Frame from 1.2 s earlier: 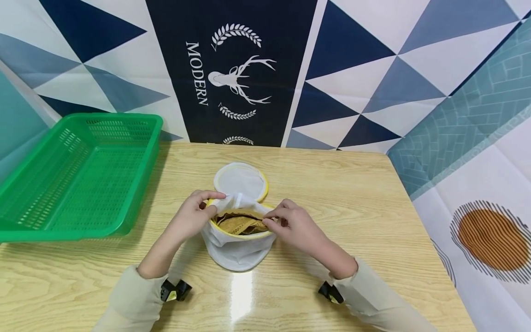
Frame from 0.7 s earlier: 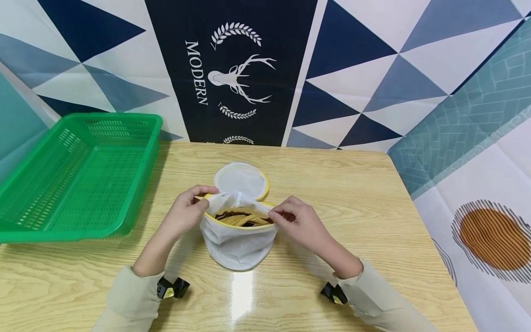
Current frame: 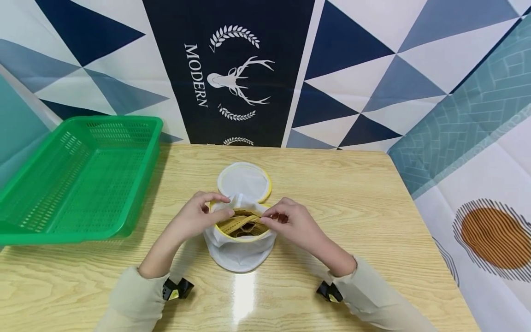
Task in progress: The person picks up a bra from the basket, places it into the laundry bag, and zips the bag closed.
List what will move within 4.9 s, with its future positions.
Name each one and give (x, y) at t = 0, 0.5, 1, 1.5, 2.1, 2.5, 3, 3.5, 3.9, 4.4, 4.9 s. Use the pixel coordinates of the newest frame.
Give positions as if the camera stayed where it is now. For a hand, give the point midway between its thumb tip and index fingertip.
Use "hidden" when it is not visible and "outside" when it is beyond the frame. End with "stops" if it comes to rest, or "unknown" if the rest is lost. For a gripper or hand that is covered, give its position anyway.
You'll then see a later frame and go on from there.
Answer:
left hand: (240, 209) (249, 216) (249, 221) (250, 223) (245, 215) (236, 199) (223, 190) (217, 188) (218, 188) (219, 188) (227, 191)
right hand: (269, 221) (266, 226) (260, 221) (258, 222) (263, 224) (266, 221) (277, 206) (284, 197) (287, 191) (284, 192) (281, 194)

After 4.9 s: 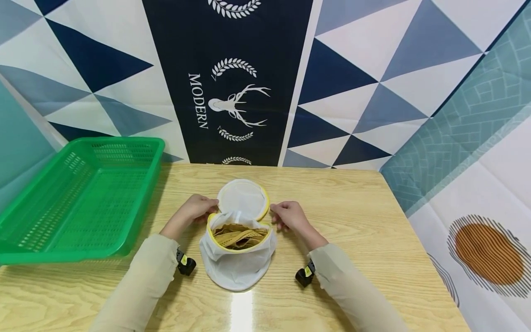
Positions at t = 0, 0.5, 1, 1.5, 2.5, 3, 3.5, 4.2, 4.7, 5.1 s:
left hand: (225, 207) (227, 207) (226, 203) (226, 201) (223, 189) (221, 187) (220, 189) (218, 192) (217, 194) (214, 197)
right hand: (279, 210) (275, 213) (273, 210) (272, 206) (272, 194) (273, 193) (274, 193) (275, 197) stops

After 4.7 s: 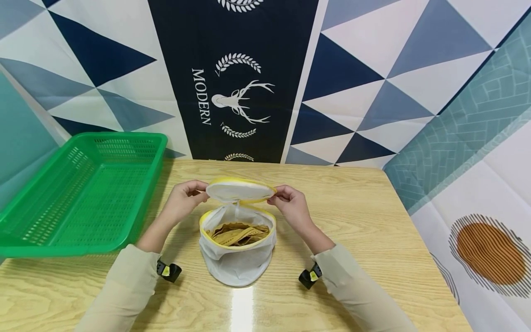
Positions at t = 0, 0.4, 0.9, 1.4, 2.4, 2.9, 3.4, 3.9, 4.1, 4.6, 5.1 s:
left hand: (220, 191) (217, 194) (217, 196) (218, 198) (218, 203) (218, 204) (218, 203) (218, 202) (218, 199) (220, 201) (221, 202)
right hand: (278, 195) (278, 197) (277, 198) (276, 202) (278, 209) (279, 210) (278, 208) (280, 208) (279, 206) (275, 203) (266, 195)

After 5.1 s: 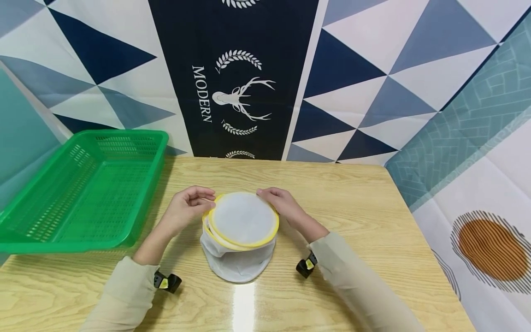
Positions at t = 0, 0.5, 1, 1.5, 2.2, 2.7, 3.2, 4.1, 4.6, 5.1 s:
left hand: (222, 199) (223, 200) (227, 191) (242, 191) (244, 195) (244, 197) (244, 197) (245, 192) (238, 188) (243, 186)
right hand: (267, 193) (256, 196) (255, 196) (254, 196) (254, 196) (254, 196) (255, 197) (259, 197) (263, 196) (255, 191)

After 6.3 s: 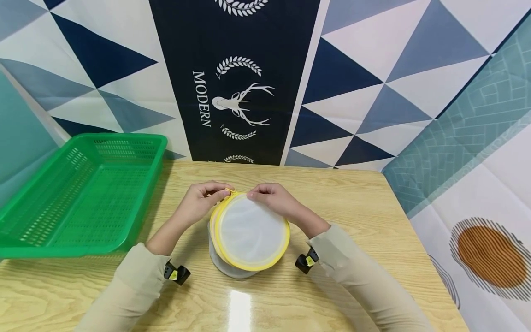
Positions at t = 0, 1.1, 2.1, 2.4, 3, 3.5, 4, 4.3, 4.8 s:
left hand: (240, 191) (243, 199) (244, 197) (244, 201) (238, 204) (240, 199) (239, 203) stops

